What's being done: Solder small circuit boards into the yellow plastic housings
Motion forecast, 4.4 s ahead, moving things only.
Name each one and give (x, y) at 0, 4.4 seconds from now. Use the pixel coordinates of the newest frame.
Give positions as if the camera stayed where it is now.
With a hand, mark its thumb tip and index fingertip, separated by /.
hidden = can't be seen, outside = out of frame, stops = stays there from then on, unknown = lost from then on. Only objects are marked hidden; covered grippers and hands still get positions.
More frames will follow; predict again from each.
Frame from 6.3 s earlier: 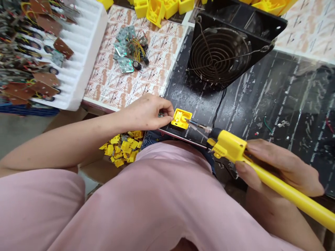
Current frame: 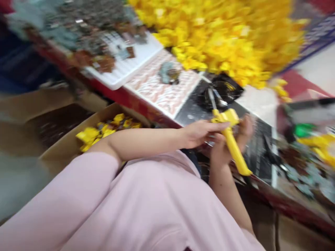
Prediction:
yellow soldering gun: (226, 122) (261, 122)
left hand: (241, 128)/(237, 131) (187, 120)/(192, 111)
right hand: (201, 133)/(208, 118) (235, 128)/(239, 124)

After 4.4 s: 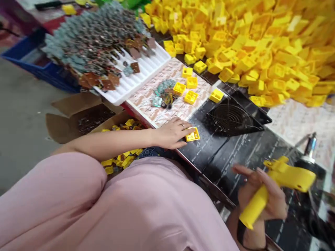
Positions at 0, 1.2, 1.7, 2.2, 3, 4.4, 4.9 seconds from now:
yellow soldering gun: (283, 174) (218, 136) (212, 142) (207, 138) (204, 135) hidden (228, 168)
yellow plastic housing: (193, 135) (178, 131) (190, 145) (190, 145) (190, 146) (190, 143) (189, 142)
yellow plastic housing: (191, 98) (198, 140) (201, 151) hidden hidden (206, 150) (206, 150)
brown wired circuit board: hidden hidden hidden hidden (166, 90) (180, 99) (180, 99)
left hand: (187, 141)/(194, 131) (177, 134)/(187, 123) (187, 142)/(192, 134) (163, 89)/(171, 89) (167, 89)/(164, 86) (179, 124)/(178, 127) (186, 132)/(185, 136)
right hand: (242, 169)/(250, 165) (197, 149)/(201, 143) (198, 153)/(200, 147) (189, 152)/(191, 144) (188, 149)/(189, 142) unknown

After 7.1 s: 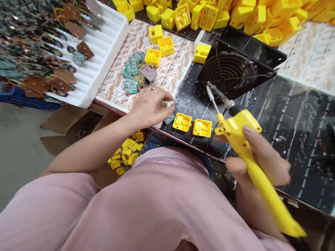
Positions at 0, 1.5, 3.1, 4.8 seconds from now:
yellow soldering gun: (240, 130) (220, 148) (224, 126) (245, 135)
yellow plastic housing: (182, 122) (181, 122) (182, 122) (188, 102)
yellow plastic housing: (202, 128) (202, 128) (201, 128) (183, 125)
small green circuit board: (169, 119) hidden hidden (175, 110)
left hand: (171, 107)/(170, 103) (170, 118)/(168, 121) (174, 118)/(173, 115) (160, 117)/(160, 119)
right hand: (219, 152)/(233, 126) (218, 160)/(230, 146) (208, 141)/(205, 137) (213, 157)/(218, 143)

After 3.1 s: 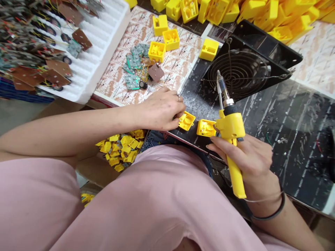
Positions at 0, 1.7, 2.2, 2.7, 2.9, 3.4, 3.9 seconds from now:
yellow soldering gun: (231, 127) (256, 138) (258, 154) (233, 150) (231, 152) (211, 153) (224, 155)
yellow plastic housing: (186, 121) (194, 101) stops
yellow plastic housing: (206, 128) (187, 124) stops
left hand: (178, 117)/(176, 113) (164, 115)/(163, 117) (176, 117)/(175, 121) (176, 121)/(174, 122) (176, 122)/(173, 124) (178, 119)/(175, 123) (179, 119)/(173, 123)
right hand: (213, 142)/(212, 138) (219, 159)/(226, 145) (294, 160)/(274, 140) (233, 160)/(255, 152) (231, 160)/(254, 153) (212, 165)/(219, 169) (231, 171)/(229, 171)

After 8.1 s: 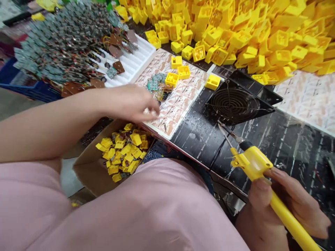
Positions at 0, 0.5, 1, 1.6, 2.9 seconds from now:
yellow soldering gun: (254, 164) (257, 159) (233, 136) (212, 116) (213, 126)
yellow plastic housing: (172, 80) (176, 105) (180, 130) (175, 137) (187, 138)
yellow plastic housing: (184, 72) (194, 70) (197, 141) (201, 133) (192, 125)
left hand: (156, 117)/(158, 115) (191, 82)/(196, 69) (179, 137)/(188, 115) (175, 144)/(178, 128) (178, 111)/(177, 106)
right hand: (252, 174)/(277, 172) (250, 170)/(286, 169) unknown

